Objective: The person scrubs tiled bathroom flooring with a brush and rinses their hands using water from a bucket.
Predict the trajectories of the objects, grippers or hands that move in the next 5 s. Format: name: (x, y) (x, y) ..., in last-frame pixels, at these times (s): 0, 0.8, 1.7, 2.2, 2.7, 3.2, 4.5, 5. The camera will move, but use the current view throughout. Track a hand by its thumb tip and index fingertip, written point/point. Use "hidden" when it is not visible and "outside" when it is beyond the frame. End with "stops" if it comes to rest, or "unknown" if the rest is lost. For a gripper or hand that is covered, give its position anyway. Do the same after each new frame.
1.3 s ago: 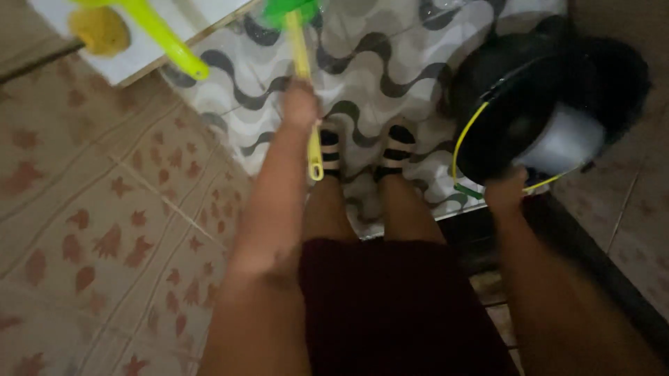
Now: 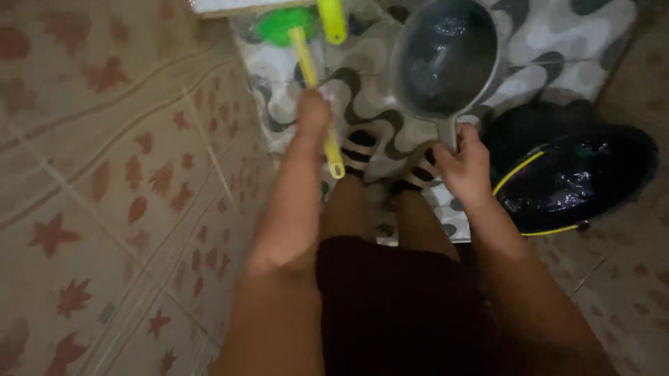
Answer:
green-bristled brush with yellow handle: (310, 81) (253, 74) (282, 79) (415, 94) (507, 170) (521, 178) (504, 212) (514, 229)
gray plastic water dipper: (447, 63) (336, 51) (474, 94) (584, 238) (570, 209) (620, 185) outside outside
black bucket with yellow handle: (565, 169) (565, 169) (565, 169) (565, 169) (565, 169) (565, 169) outside outside
left hand: (323, 93)/(324, 95) (265, 80)/(269, 80) (297, 83)/(299, 84) (421, 118)/(420, 117) (506, 188)/(493, 192) (518, 203)/(508, 203) (491, 238)/(485, 246) (506, 254)/(495, 259)
right hand: (436, 143)/(445, 130) (330, 136)/(341, 108) (398, 171)/(422, 153) (503, 266)/(522, 257) (535, 239)/(556, 240) (501, 239)/(511, 228) outside outside

